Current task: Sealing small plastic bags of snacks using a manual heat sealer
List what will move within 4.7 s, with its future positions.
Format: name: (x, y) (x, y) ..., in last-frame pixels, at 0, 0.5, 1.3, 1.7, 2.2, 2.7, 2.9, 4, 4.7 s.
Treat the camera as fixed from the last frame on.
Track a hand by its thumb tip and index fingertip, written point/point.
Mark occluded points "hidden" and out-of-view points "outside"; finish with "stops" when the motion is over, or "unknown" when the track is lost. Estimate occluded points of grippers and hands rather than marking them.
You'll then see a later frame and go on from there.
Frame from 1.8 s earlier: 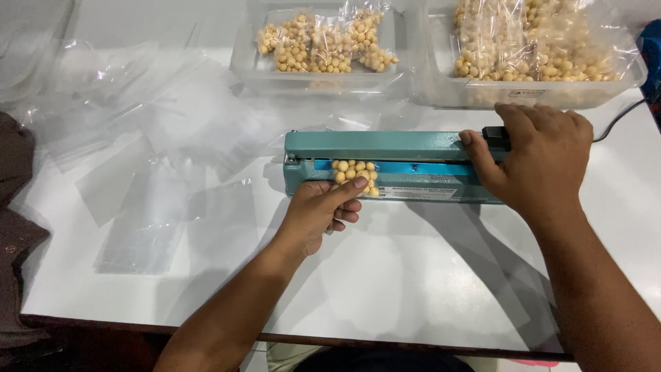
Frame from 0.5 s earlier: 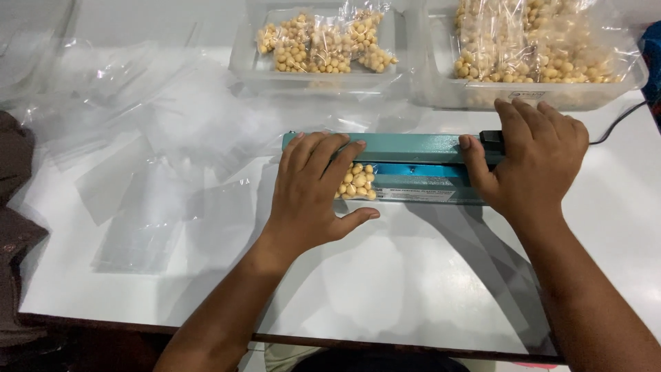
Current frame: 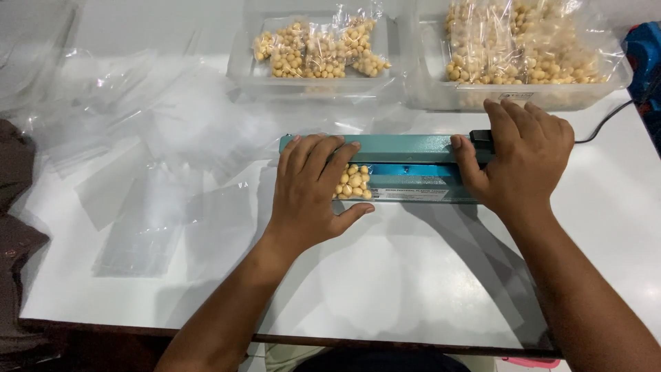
teal heat sealer with black-handled lever: (409, 159) (410, 159) (413, 151) (412, 146) (420, 143) stops
small clear bag of round snacks: (352, 181) (353, 181) (352, 182) (352, 180) (355, 180) (384, 185) (380, 191) (382, 217) (380, 210)
left hand: (378, 205)/(355, 148) (379, 204)/(354, 149) (338, 184)/(349, 148) (335, 188)/(346, 185) (351, 188)/(355, 187) (366, 229)/(328, 185) (370, 216)/(361, 190) (368, 216)/(367, 205) (359, 208)/(362, 198)
right hand: (458, 136)/(487, 105) (459, 137)/(488, 107) (461, 124)/(500, 86) (467, 94)/(523, 44) (367, 219)/(382, 158) (399, 215)/(439, 184) (395, 221)/(435, 188) (422, 196)/(417, 194) (427, 192)/(419, 187)

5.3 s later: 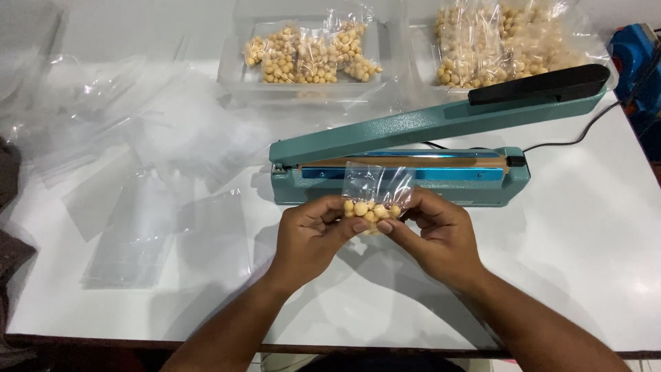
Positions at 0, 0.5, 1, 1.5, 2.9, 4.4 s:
small clear bag of round snacks: (374, 203) (377, 208) (378, 218) (381, 241) (376, 244) (366, 226)
left hand: (363, 220)/(360, 205) (365, 222)/(358, 212) (373, 231)/(362, 186) (373, 229)/(375, 229) (360, 229)/(379, 230) (338, 211)/(358, 210)
right hand: (380, 223)/(387, 214) (385, 222)/(390, 205) (392, 219)/(392, 210) (377, 226)/(381, 220) (386, 234)/(389, 222) (401, 218)/(390, 216)

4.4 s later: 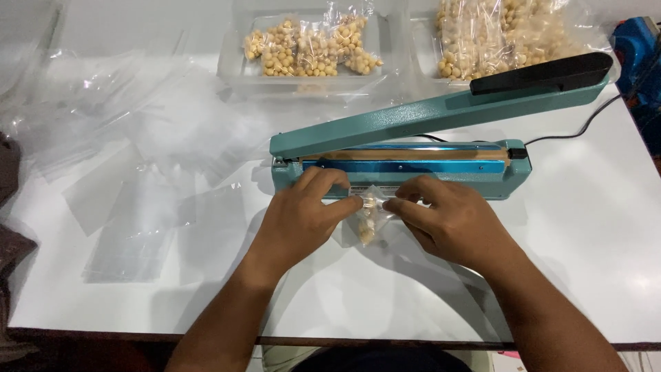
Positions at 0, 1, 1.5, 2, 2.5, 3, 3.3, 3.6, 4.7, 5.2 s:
small clear bag of round snacks: (368, 219) (373, 221) (369, 221) (367, 224) (370, 226) (376, 227) (370, 232) (370, 238) (359, 223) (292, 122)
left hand: (339, 204)/(359, 202) (337, 210)/(365, 210) (346, 208)/(363, 208) (365, 220)/(365, 221) (362, 224)/(364, 219) (374, 238)/(368, 225) (378, 237)/(369, 230) (379, 237)/(366, 236) (364, 225)/(357, 220) (283, 110)/(287, 102)
right hand: (402, 211)/(391, 209) (396, 217)/(385, 216) (396, 211)/(387, 212) (393, 220)/(382, 220) (396, 220)/(386, 222) (419, 210)/(407, 217) (415, 218)/(409, 200) (409, 209)/(406, 208) (414, 228)/(396, 193) (484, 208)/(467, 185)

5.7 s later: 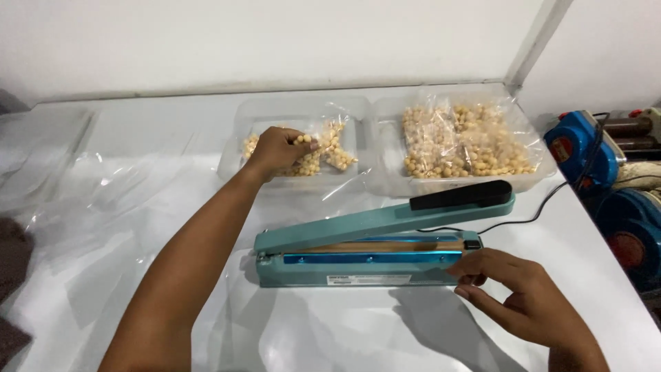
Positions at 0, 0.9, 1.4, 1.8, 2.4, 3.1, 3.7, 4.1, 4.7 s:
small clear bag of round snacks: hidden (438, 158) (438, 158) (430, 158) (432, 152) (365, 255) (349, 276) (355, 284) (360, 283)
left hand: (318, 144)/(308, 155) (371, 336)/(364, 324) (363, 356)/(368, 339) (363, 359)/(369, 336) (370, 353)/(366, 326) (366, 318)/(338, 237) (357, 312)/(348, 264) (356, 301)/(352, 280) (348, 287)/(357, 274)
right hand: (461, 287)/(450, 276) (468, 152)/(462, 137) (425, 156)/(409, 142) (438, 159)/(420, 131) (447, 141)/(434, 123) (389, 230)/(350, 177) (361, 310)/(362, 277) (363, 313)/(369, 281) (389, 276)/(389, 264)

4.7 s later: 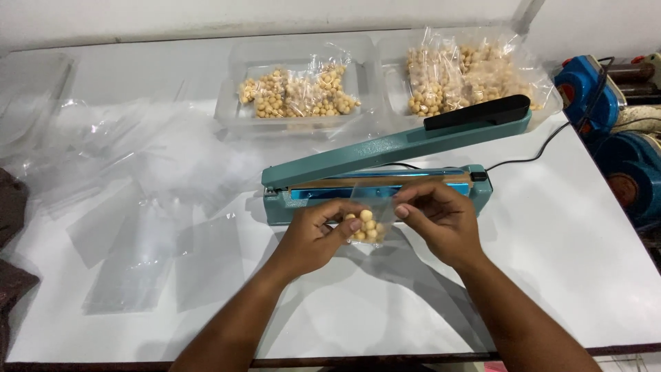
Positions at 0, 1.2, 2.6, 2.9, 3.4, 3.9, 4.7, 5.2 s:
left hand: (358, 219)/(366, 209) (371, 235)/(362, 209) (375, 232)/(368, 218) (361, 216)/(362, 207) (356, 213)/(355, 202) (350, 208)/(352, 203) (350, 210)/(351, 203) (346, 204)/(347, 204)
right hand: (398, 209)/(398, 197) (375, 228)/(378, 210) (374, 230)/(376, 218) (384, 218)/(386, 210) (391, 214)/(391, 207) (391, 211)/(389, 201) (389, 211)/(384, 202) (389, 209)/(382, 199)

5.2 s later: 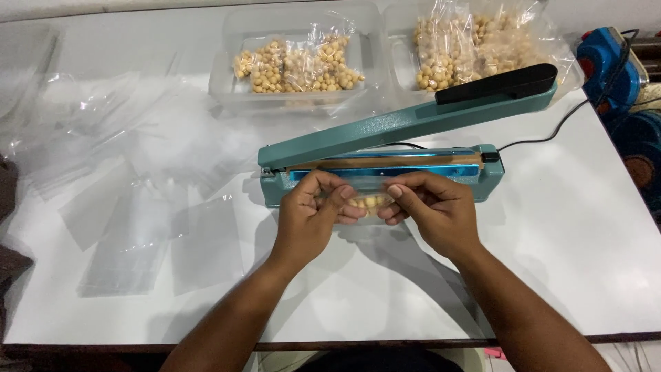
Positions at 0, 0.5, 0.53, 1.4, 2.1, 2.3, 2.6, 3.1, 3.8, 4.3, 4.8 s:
small clear bag of round snacks: (369, 199) (369, 196) (369, 196) (371, 204) (368, 202) (369, 201) (382, 196) (385, 195) (388, 203) (376, 193) (366, 184)
left hand: (347, 187)/(348, 187) (348, 186)/(348, 179) (348, 187)/(349, 180) (342, 188)/(346, 188) (337, 177)/(339, 182) (327, 178)/(331, 173) (384, 234)/(375, 193) (376, 219)/(375, 193) (384, 232)/(381, 208) (376, 210)/(372, 208) (366, 194)/(365, 197)
right hand: (393, 192)/(385, 182) (392, 189)/(388, 180) (392, 189)/(387, 180) (404, 186)/(398, 181) (397, 180)/(396, 181) (405, 176)/(402, 176) (418, 169)/(413, 175) (419, 167)/(415, 175) (430, 161)/(423, 168) (463, 153)/(465, 147) (424, 167)/(428, 162)

